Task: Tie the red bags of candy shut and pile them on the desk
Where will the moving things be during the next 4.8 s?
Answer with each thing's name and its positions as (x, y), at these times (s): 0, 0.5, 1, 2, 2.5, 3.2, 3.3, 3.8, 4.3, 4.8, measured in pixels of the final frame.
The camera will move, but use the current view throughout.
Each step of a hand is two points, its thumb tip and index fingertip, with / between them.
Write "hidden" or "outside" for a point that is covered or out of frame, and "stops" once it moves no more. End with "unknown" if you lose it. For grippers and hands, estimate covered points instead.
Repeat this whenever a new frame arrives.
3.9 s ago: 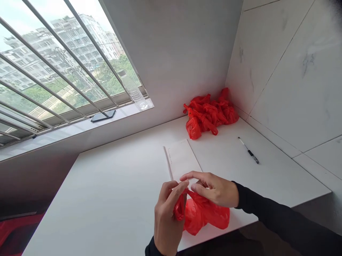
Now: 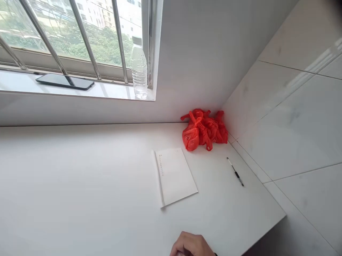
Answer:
red plastic bag of candy: (191, 138) (188, 139) (222, 189) (219, 219) (226, 217) (240, 225) (235, 225) (214, 228) (207, 224) (205, 235)

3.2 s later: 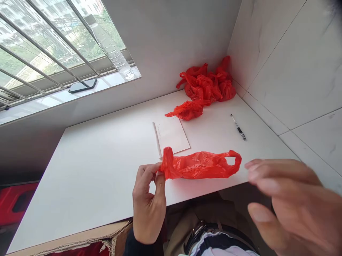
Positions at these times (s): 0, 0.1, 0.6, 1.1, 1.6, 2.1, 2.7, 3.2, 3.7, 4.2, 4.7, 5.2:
red plastic bag of candy: (199, 165) (192, 165) (186, 168) (184, 166) (181, 172) (184, 172) (190, 171) (193, 172) (195, 169) (201, 162) (196, 188) (193, 190)
left hand: (162, 172)/(166, 164) (161, 174)/(166, 169) (175, 177)/(162, 173) (170, 179)/(160, 159) (155, 166)/(159, 165) (163, 168)/(167, 167) (165, 168)/(172, 164) (168, 166)/(175, 161) (180, 182)/(156, 153) (156, 186)/(162, 173) (196, 201)/(190, 178) (187, 199)/(188, 171)
right hand: (239, 190)/(241, 173) (206, 190)/(193, 188) (195, 171)/(193, 163) (191, 175)/(184, 173) (181, 173)/(178, 174) (187, 165)/(186, 163) (197, 163)/(193, 159) (205, 171)/(199, 167) (204, 173)/(196, 170) (231, 159)/(226, 153) (191, 184)/(184, 183) (189, 200)/(187, 200)

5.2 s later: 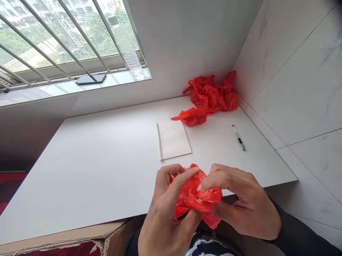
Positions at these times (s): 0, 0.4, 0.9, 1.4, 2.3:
red plastic bag of candy: (195, 193) (200, 181) (179, 190) (188, 186) (189, 185)
left hand: (195, 201)/(200, 172) (161, 180)/(173, 194) (219, 208)/(223, 190) (186, 171)/(200, 175) (165, 190)/(169, 169)
right hand: (203, 200)/(201, 200) (226, 179)/(220, 178) (208, 195)/(195, 198) (211, 188)/(215, 195) (210, 166)/(209, 168)

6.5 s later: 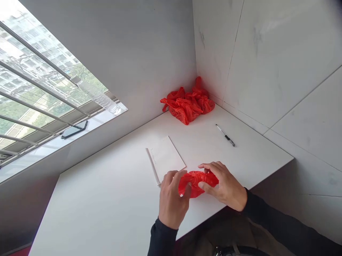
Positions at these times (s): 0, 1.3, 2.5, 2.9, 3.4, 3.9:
red plastic bag of candy: (197, 183) (181, 188) (183, 195) (182, 194) (181, 194) (188, 194)
left hand: (186, 183)/(187, 173) (164, 194)/(158, 188) (162, 204)/(166, 210) (159, 204)/(163, 201) (169, 205)/(170, 202) (167, 211)/(163, 199)
right hand: (203, 180)/(202, 171) (197, 190)/(191, 187) (190, 189)/(188, 192) (186, 185)/(192, 190) unknown

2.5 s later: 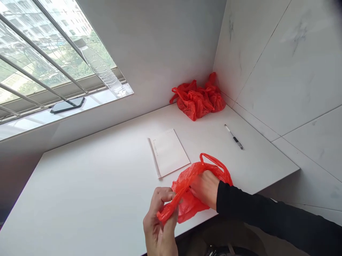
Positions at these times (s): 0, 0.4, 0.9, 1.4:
left hand: (176, 198)/(178, 205) (171, 197)/(175, 195) (182, 200)/(185, 197) (179, 206)/(175, 193)

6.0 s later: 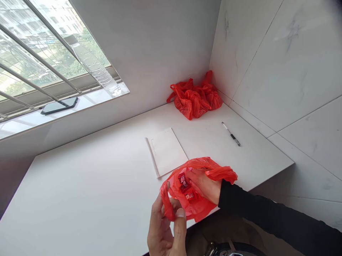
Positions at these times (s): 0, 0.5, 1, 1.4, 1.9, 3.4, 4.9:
red plastic bag of candy: (192, 188) (193, 190) (213, 229) (212, 253) (193, 218) (192, 209) (186, 200)
left hand: (181, 205)/(169, 192) (165, 208)/(160, 195) (167, 246)/(180, 220) (199, 240)/(204, 231) (189, 212)/(191, 191) (179, 208)/(191, 192) (169, 215)/(166, 229)

